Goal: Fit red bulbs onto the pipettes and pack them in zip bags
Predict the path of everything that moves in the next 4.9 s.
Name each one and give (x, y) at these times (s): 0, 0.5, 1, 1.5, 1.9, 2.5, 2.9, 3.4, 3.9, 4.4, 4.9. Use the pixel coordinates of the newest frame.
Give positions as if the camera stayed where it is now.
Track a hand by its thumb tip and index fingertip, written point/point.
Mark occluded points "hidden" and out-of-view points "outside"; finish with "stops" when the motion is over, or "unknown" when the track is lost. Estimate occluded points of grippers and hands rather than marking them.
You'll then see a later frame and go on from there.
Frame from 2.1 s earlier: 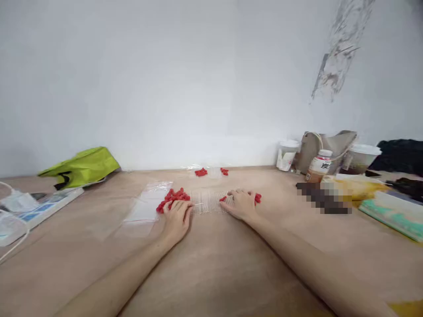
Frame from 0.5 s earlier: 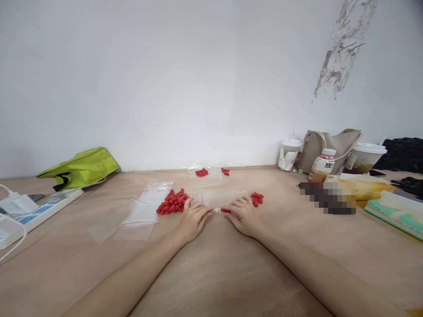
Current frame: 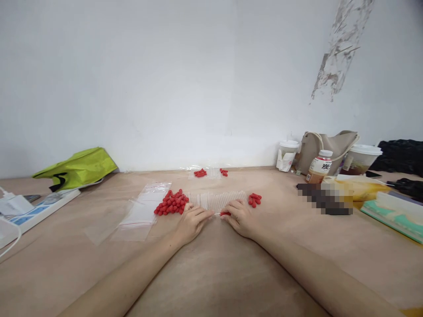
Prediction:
red rubber bulb: (225, 214) (223, 218) (223, 220) (222, 219) (222, 218) (230, 208) (231, 207) (232, 190) (256, 185) (249, 192) (249, 193)
clear glass pipette: (212, 214) (212, 218) (212, 220) (211, 219) (212, 218) (216, 210) (216, 211) (222, 203) (259, 202) (253, 203) (255, 205)
left hand: (210, 217)/(214, 214) (209, 221)/(217, 218) (211, 221)/(219, 219) (211, 221)/(217, 220) (211, 220)/(220, 217) (207, 212)/(209, 211) (208, 214)/(210, 214) (211, 216)/(214, 211) (208, 215)/(212, 215) (208, 216)/(212, 215) (201, 211)/(203, 207)
right hand: (223, 216)/(222, 216) (223, 221)/(219, 220) (223, 221)/(217, 220) (220, 222)/(217, 221) (219, 222)/(216, 221) (226, 211)/(225, 210) (225, 211)/(225, 210) (226, 195)/(227, 186) (255, 189)/(256, 182) (251, 188)/(251, 186) (253, 196)/(256, 199)

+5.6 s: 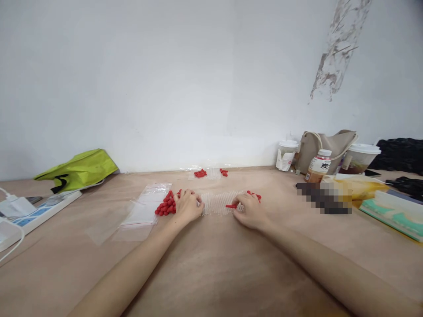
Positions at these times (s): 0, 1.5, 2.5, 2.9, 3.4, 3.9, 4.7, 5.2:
red rubber bulb: (231, 206) (229, 212) (228, 214) (229, 215) (229, 220) (228, 219) (232, 200) (243, 178)
clear glass pipette: (202, 204) (207, 212) (215, 213) (217, 215) (217, 220) (217, 219) (221, 210) (247, 193)
left hand: (202, 203)/(200, 204) (202, 213)/(206, 211) (210, 215)/(215, 214) (208, 217)/(217, 216) (208, 219)/(218, 219) (213, 220)/(220, 220) (214, 217)/(218, 217) (207, 210)/(206, 205)
right hand: (237, 208)/(235, 206) (235, 216)/(226, 213) (229, 217)/(225, 216) (228, 217)/(223, 217) (226, 222)/(225, 223) (225, 222)/(224, 222) (223, 208)/(225, 208) (244, 188)/(247, 182)

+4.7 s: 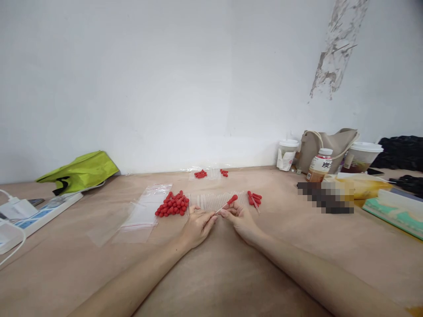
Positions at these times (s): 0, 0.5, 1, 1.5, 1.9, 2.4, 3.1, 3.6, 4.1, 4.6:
red rubber bulb: (232, 200) (243, 178) (243, 189) stops
clear glass pipette: (221, 210) (247, 193) (247, 201) stops
red rubber bulb: hidden hidden hidden (258, 194) (256, 189) (230, 203) (231, 202) (226, 210) (223, 212) (224, 213)
clear glass pipette: hidden hidden hidden hidden hidden (202, 206) (208, 204) (210, 212) stops
left hand: (215, 218)/(218, 217) (207, 210)/(206, 205) (203, 210)/(203, 210) (201, 208)/(199, 207) (198, 203)/(194, 203) (204, 201)/(195, 201) (206, 202)/(206, 205) (205, 213)/(210, 212) (204, 214)/(212, 214) (205, 216)/(213, 217)
right hand: (223, 208)/(225, 208) (245, 188)/(247, 181) (246, 192)/(249, 187) (256, 194)/(260, 198) (255, 186)/(259, 194) (230, 205)/(230, 203) (233, 204)/(227, 202) (228, 212)/(222, 211) (225, 216)/(217, 213) (224, 215)/(218, 216)

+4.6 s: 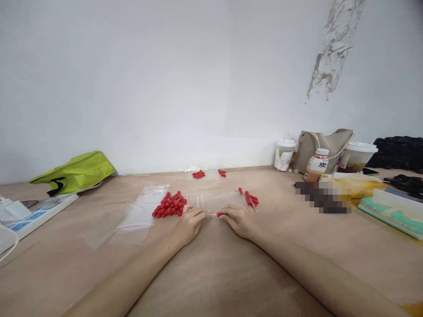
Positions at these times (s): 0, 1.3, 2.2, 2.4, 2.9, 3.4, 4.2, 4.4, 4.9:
red rubber bulb: (221, 214) (226, 215) (225, 208) (232, 195) (245, 182) (243, 190) stops
clear glass pipette: (210, 214) (213, 216) (212, 213) (217, 204) (250, 198) (250, 203) stops
red rubber bulb: hidden hidden hidden hidden hidden hidden hidden (251, 183) (230, 207)
left hand: (202, 217)/(211, 218) (208, 219)/(210, 218) (209, 216)/(211, 217) (207, 217)/(209, 208) (201, 212)/(202, 210) (201, 212)/(202, 212) (194, 208)/(195, 210) (193, 203)/(192, 203) (200, 202)/(195, 203)
right hand: (222, 216)/(216, 217) (222, 218)/(221, 218) (220, 213)/(218, 208) (227, 198)/(226, 191) (245, 185)/(243, 183) (246, 187)/(247, 186) unknown

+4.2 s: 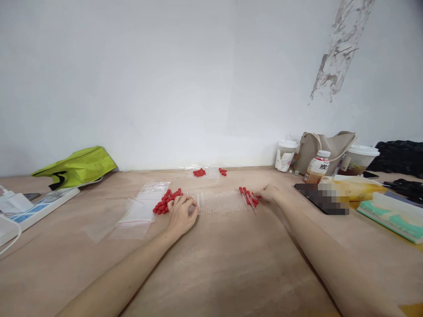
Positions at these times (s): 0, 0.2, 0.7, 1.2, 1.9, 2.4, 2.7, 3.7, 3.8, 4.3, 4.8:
red rubber bulb: hidden (252, 183) (230, 207) (226, 212) (223, 217) (224, 218) (224, 222) (226, 222) (226, 222) (226, 222) (226, 210)
clear glass pipette: hidden hidden (198, 206) (204, 212) (210, 217) (213, 218) (214, 221) (213, 222) (212, 222) (213, 223) (213, 216)
left hand: (195, 206)/(195, 208) (193, 200)/(193, 201) (200, 200)/(195, 201) (202, 213)/(203, 214) (205, 218)/(211, 218) (203, 219)/(215, 218) (203, 221)/(213, 219) (207, 223)/(210, 224) (207, 223)/(210, 224) (208, 224)/(210, 226) (208, 220)/(211, 219)

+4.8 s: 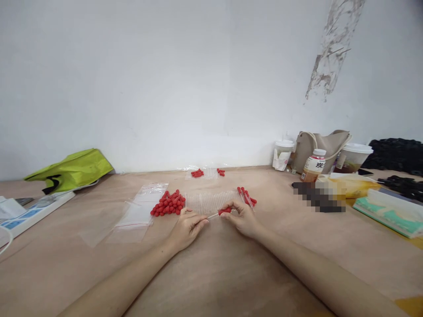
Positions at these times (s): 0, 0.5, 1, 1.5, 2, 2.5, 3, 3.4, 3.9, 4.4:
red rubber bulb: (225, 210) (245, 178) (241, 186) stops
clear glass pipette: (211, 217) (245, 194) (247, 199) stops
red rubber bulb: hidden hidden hidden (253, 201) (253, 187) (223, 218) (224, 215) (227, 213) (225, 216) (224, 219)
clear glass pipette: hidden hidden hidden hidden hidden hidden (203, 207) (210, 214) (213, 216) (214, 220)
left hand: (206, 221)/(210, 220) (204, 218)/(208, 215) (204, 219)/(209, 218) (203, 219)/(199, 223) (195, 213)/(193, 216) (203, 196)/(194, 196) (204, 194)/(201, 194) (202, 216)/(210, 214) (205, 219)/(215, 217) (206, 222)/(216, 220)
right hand: (223, 213)/(222, 210) (240, 178)/(241, 180) (244, 185)/(245, 185) (254, 201)/(251, 202) (254, 190)/(249, 189) (225, 221)/(220, 220) (226, 218)/(221, 215) (225, 215)/(221, 213) (224, 219)/(220, 219) (223, 221)/(220, 222)

